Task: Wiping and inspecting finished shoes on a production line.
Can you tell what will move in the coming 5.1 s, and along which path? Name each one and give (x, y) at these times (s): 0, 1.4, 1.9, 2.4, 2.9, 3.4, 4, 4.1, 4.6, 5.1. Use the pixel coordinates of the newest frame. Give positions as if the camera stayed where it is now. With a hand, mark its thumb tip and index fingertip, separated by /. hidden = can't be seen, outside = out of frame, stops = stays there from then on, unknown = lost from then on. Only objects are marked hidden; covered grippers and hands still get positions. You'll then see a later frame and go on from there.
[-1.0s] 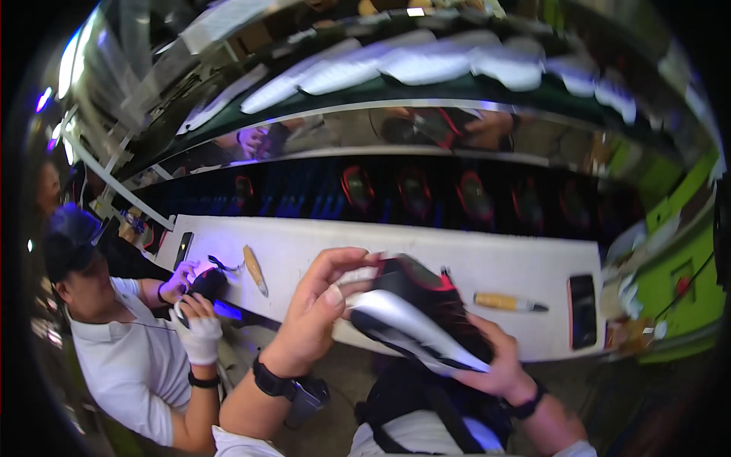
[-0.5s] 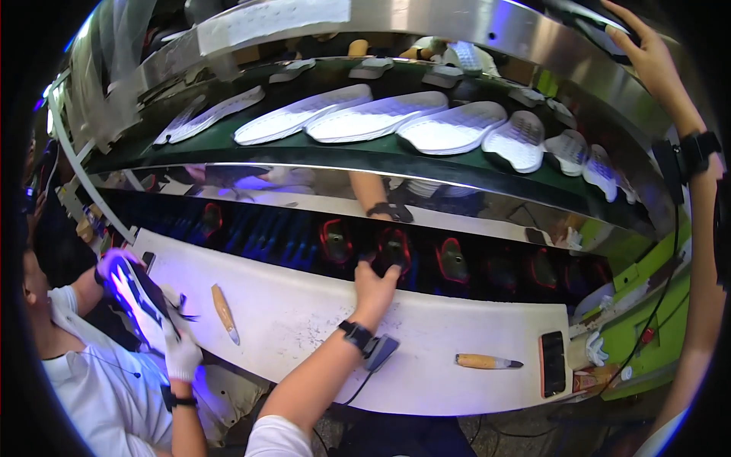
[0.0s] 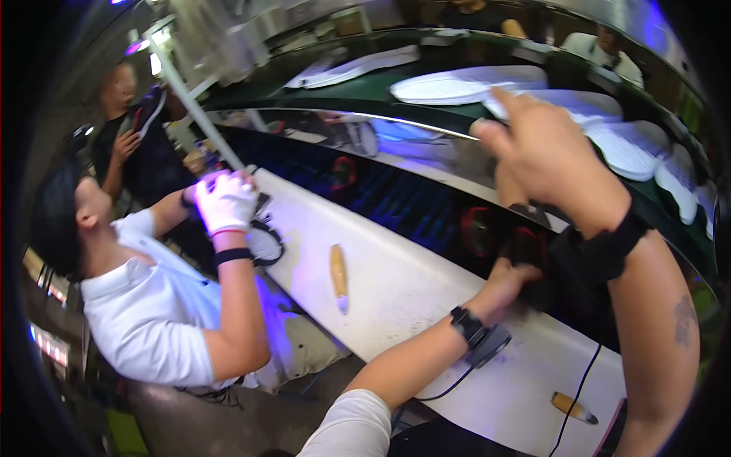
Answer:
black shoe upper with red trim on a last: (525, 254) outside outside outside outside outside outside outside outside outside
left hand: (531, 266)/(524, 244) outside/(547, 448) outside outside outside outside outside outside outside outside
right hand: (489, 129)/(501, 95) outside outside outside unknown

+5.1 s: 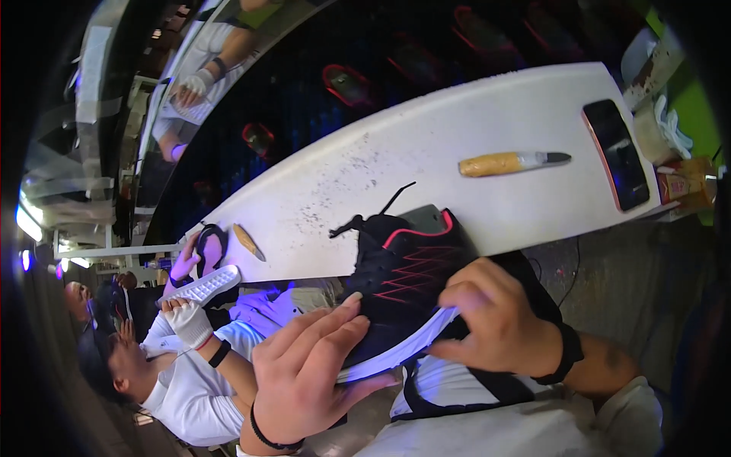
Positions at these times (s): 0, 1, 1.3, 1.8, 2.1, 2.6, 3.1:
black shoe upper with red trim on a last: (400, 286) (407, 228) (345, 165) (339, 185) (339, 182) (416, 184) (449, 271)
white shoe sole with black tread: (411, 345) (419, 268) (408, 152) (393, 157) (379, 158) (464, 160) (535, 295)
left hand: (393, 374)/(357, 324) (365, 279)/(373, 262) (380, 198)/(278, 111) (348, 216)/(312, 152) (361, 221)/(316, 153) (463, 255)/(383, 162) (497, 354)/(447, 247)
right hand: (434, 342)/(447, 309) (465, 249)/(471, 194) (406, 104)/(380, 27) (380, 78)/(363, 61) (356, 91)/(340, 85) (518, 112)/(412, 56) (537, 335)/(474, 218)

